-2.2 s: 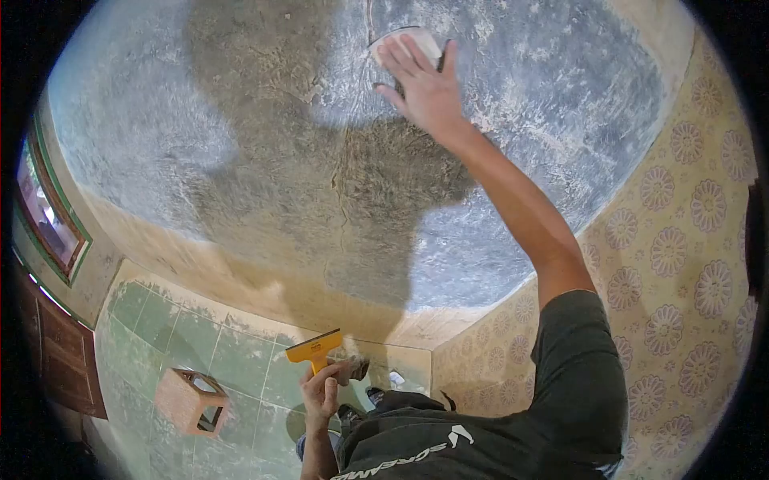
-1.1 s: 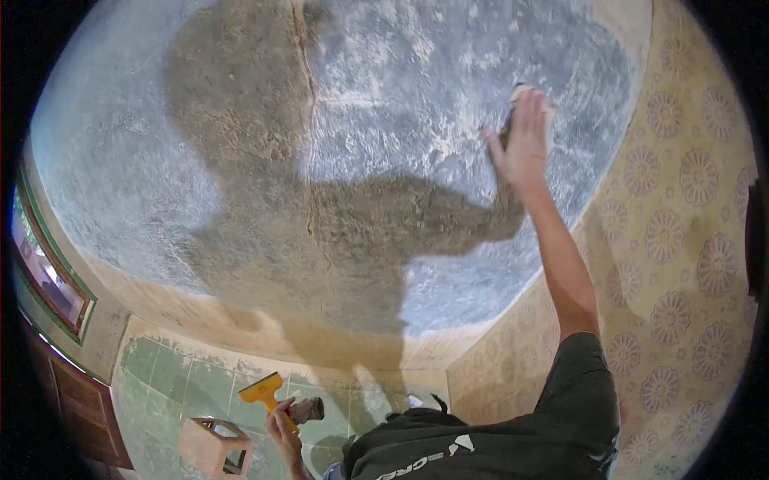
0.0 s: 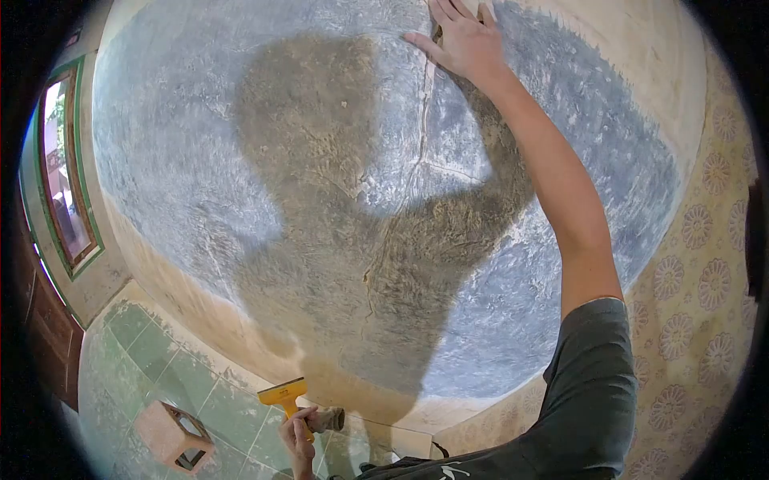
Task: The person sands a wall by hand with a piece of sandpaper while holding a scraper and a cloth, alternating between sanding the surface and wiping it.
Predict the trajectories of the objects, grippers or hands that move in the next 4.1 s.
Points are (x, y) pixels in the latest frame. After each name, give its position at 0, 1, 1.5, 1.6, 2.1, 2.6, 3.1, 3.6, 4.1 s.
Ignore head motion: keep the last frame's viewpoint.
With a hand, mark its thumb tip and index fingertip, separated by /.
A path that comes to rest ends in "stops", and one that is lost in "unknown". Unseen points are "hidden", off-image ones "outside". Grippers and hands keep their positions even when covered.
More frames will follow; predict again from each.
piece of sandpaper: (454, 5) (470, 18) outside outside (466, 286) (370, 183) (416, 128) (362, 346) (377, 366)
yellow scraper: (284, 395) (283, 399) (270, 410) (274, 408) (266, 433) (274, 458) (289, 479) outside outside
rolled gray cloth: (327, 420) (329, 427) (316, 438) (318, 436) (309, 460) (324, 470) outside (351, 479) outside
left hand: (296, 417)/(314, 411) (294, 427)/(312, 419) (281, 436)/(300, 428) (287, 435)/(306, 426) (281, 456)/(296, 449) (295, 476)/(305, 464) outside outside outside
right hand: (412, 36)/(440, 1) (427, 56)/(438, 13) (417, 21)/outside (408, 9)/outside (461, 315)/(443, 295) (367, 215)/(355, 185) (388, 169)/(386, 132) (368, 352)/(360, 346) (383, 370)/(369, 364)

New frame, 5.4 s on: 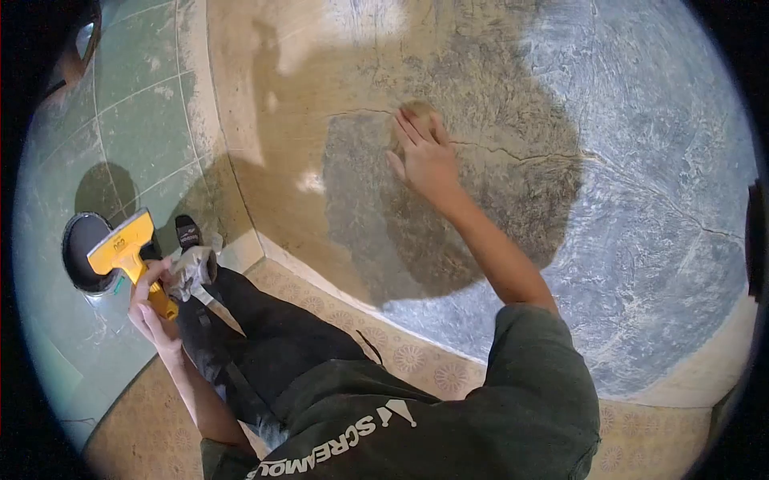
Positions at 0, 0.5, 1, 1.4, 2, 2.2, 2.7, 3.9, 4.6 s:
piece of sandpaper: (416, 118) (452, 165) (434, 160) (439, 175) (400, 109) (432, 173) (516, 208) (642, 180) (688, 214)
yellow scraper: (124, 247) (126, 261) (131, 260) (125, 271) (138, 277) (133, 297) (142, 298) (148, 242) (127, 225)
rolled gray cloth: (192, 270) (195, 283) (193, 281) (190, 285) (202, 294) (195, 309) (200, 313) (209, 277) (198, 287)
left hand: (137, 306)/(159, 266) (140, 314)/(162, 272) (148, 312)/(170, 276) (146, 323)/(165, 282) (163, 336)/(177, 291) (161, 351)/(174, 306) (166, 346)/(178, 307) (162, 299)/(181, 266) (141, 299)/(166, 258)
right hand: (400, 159)/(401, 124) (419, 187)/(427, 153) (410, 178)/(412, 148) (421, 190)/(422, 160) (386, 143)/(388, 111) (408, 188)/(414, 156) (470, 217)/(497, 184) (583, 163)/(625, 165) (647, 190)/(677, 198)

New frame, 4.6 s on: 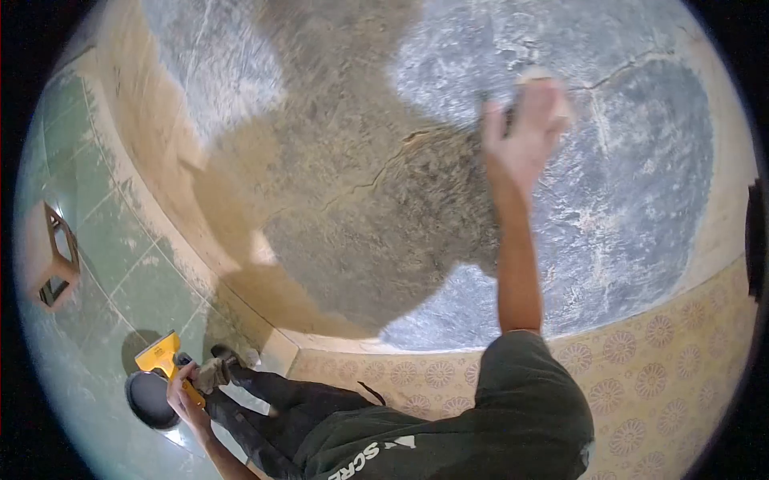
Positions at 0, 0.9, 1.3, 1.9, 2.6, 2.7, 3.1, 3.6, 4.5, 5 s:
piece of sandpaper: (543, 96) (672, 63) (655, 54) hidden (688, 39) (678, 65) (500, 245) (523, 218) (322, 145) (426, 155)
yellow scraper: (160, 355) (135, 317) (111, 317) (107, 297) (285, 263) (296, 288) (223, 372) (163, 440) (174, 410) (197, 400)
rolled gray cloth: (210, 376) (201, 362) (182, 371) (183, 357) (337, 351) (341, 367) (291, 437) (246, 472) (249, 435) (246, 402)
left hand: (178, 388)/(189, 367) (148, 363)/(173, 343) (129, 371)/(156, 349) (125, 357)/(147, 326) (298, 351)/(304, 317) (307, 368)/(314, 333) (253, 449)/(262, 401) (197, 479)/(213, 450) (207, 445)/(219, 416) (213, 419)/(225, 396)
right hand: (475, 120)/(518, 93) (630, 40)/(657, 49) (594, 16)/(650, 43) unknown

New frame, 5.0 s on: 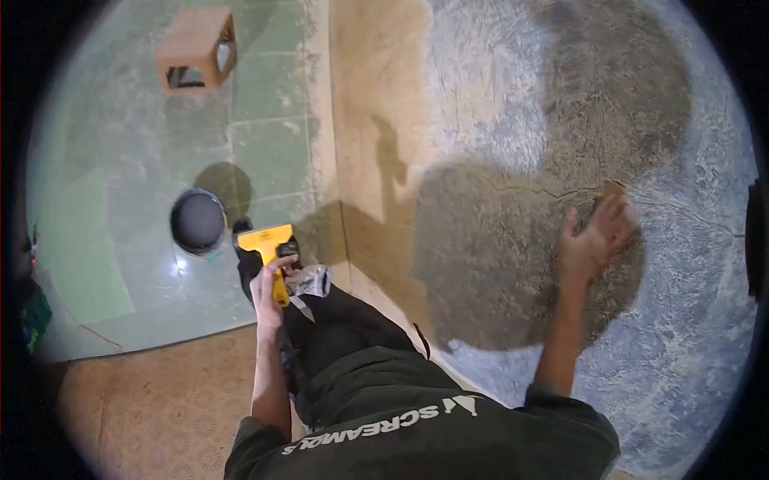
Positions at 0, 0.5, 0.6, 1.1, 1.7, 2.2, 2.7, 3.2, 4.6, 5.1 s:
piece of sandpaper: (616, 203) (530, 197) (535, 216) (447, 139) (469, 162) (451, 225) (449, 226) (626, 292) (670, 195) (661, 192)
yellow scraper: (266, 241) (265, 249) (270, 246) (287, 222) (312, 222) (339, 238) (356, 243) (353, 213) (571, 30) (601, 38)
rolled gray cloth: (310, 281) (303, 276) (308, 273) (320, 250) (332, 252) (358, 266) (372, 272) (371, 267) (542, 43) (570, 19)
left hand: (265, 268)/(292, 261) (263, 269)/(286, 265) (267, 265)/(291, 262) (285, 242)/(305, 241) (318, 236)/(328, 243) (347, 252)/(354, 257) (363, 258)/(368, 263) (358, 239)/(364, 246) (563, 16)/(542, 31) (593, 7)/(570, 23)
right hand: (572, 207)/(607, 187) (496, 215)/(514, 188) (507, 228)/(525, 198) (432, 174)/(436, 144) (448, 186)/(464, 158) (430, 247)/(445, 221) (427, 245)/(444, 222) (600, 281)/(624, 278) (651, 140)/(676, 182) (648, 143)/(667, 192)

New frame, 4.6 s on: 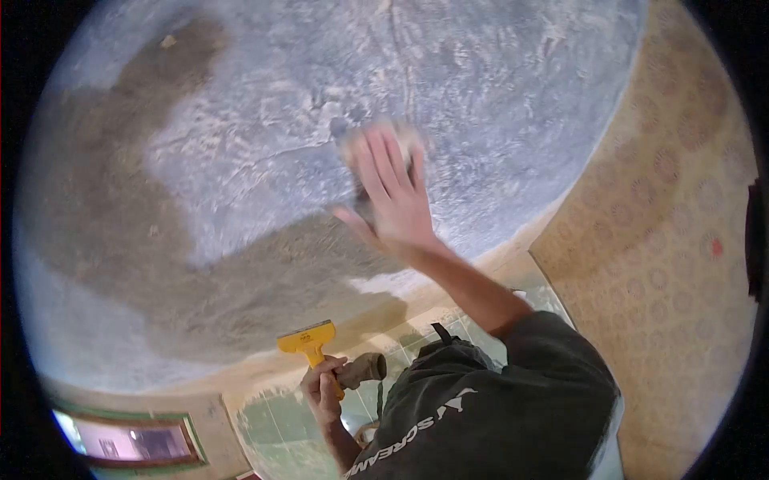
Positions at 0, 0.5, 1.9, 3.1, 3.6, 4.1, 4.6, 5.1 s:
piece of sandpaper: (383, 146) (397, 178) (449, 244) (432, 290) (434, 291) (440, 275) stops
yellow scraper: (308, 341) (279, 313) (335, 288) (377, 286) (359, 286) (324, 282) (344, 293) (363, 304)
rolled gray cloth: (363, 368) (319, 367) (358, 359) (388, 332) (380, 338) (353, 338) (355, 353) (367, 361)
left hand: (324, 372)/(340, 362) (276, 356)/(304, 348) (311, 344)/(330, 339) (366, 333)/(371, 320) (353, 335)/(361, 321) (313, 339)/(325, 319) (321, 333)/(334, 320) (332, 326)/(346, 310)
right hand: (339, 213)/(361, 150) (346, 214)/(388, 162) (403, 263)/(444, 245) (430, 288)/(434, 288) (449, 297)/(446, 288) (439, 276)/(442, 276) (433, 277)/(447, 267) (435, 279)/(448, 267)

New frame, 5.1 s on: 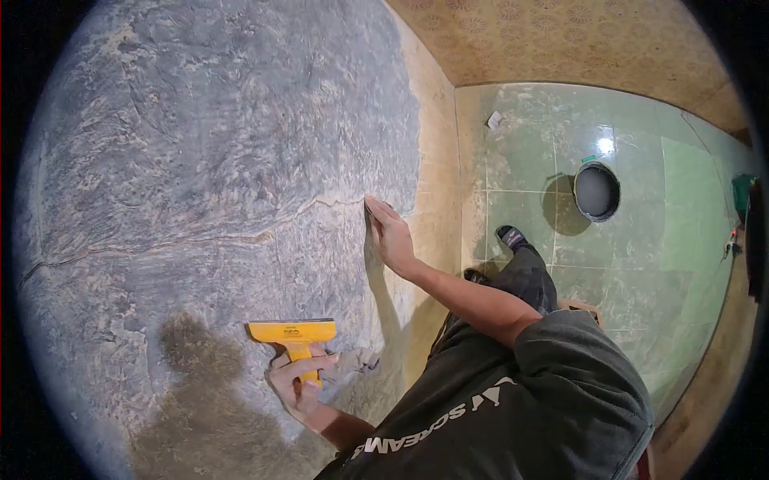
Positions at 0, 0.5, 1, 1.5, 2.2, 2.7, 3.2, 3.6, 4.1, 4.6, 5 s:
piece of sandpaper: (374, 205) (360, 205) (368, 210) (334, 198) (381, 210) (352, 202) (344, 194) (326, 212) (302, 211) (296, 197) (311, 174)
yellow scraper: (293, 334) (290, 336) (285, 341) (282, 344) (283, 344) (238, 415) (243, 413) (245, 415) (249, 413) (238, 411) (234, 413)
rolled gray cloth: (356, 362) (352, 359) (348, 359) (344, 363) (344, 372) (317, 428) (321, 420) (317, 420) (325, 416) stops
left hand: (279, 378)/(297, 347) (287, 375)/(304, 351) (297, 386)/(313, 364) (287, 381)/(310, 359) (282, 401)/(310, 377) (247, 467)/(276, 442) (264, 467)/(286, 437) (259, 465)/(287, 437) (274, 463)/(293, 431) stops
right hand: (375, 218)/(369, 198) (349, 224)/(346, 203) (348, 229)/(355, 216) (320, 233)/(331, 200) (367, 220)/(374, 210) (334, 231)/(340, 197) (327, 239)/(328, 196) (324, 263)/(308, 220) (289, 267)/(292, 203) (274, 251)/(297, 181) (269, 239)/(303, 177)

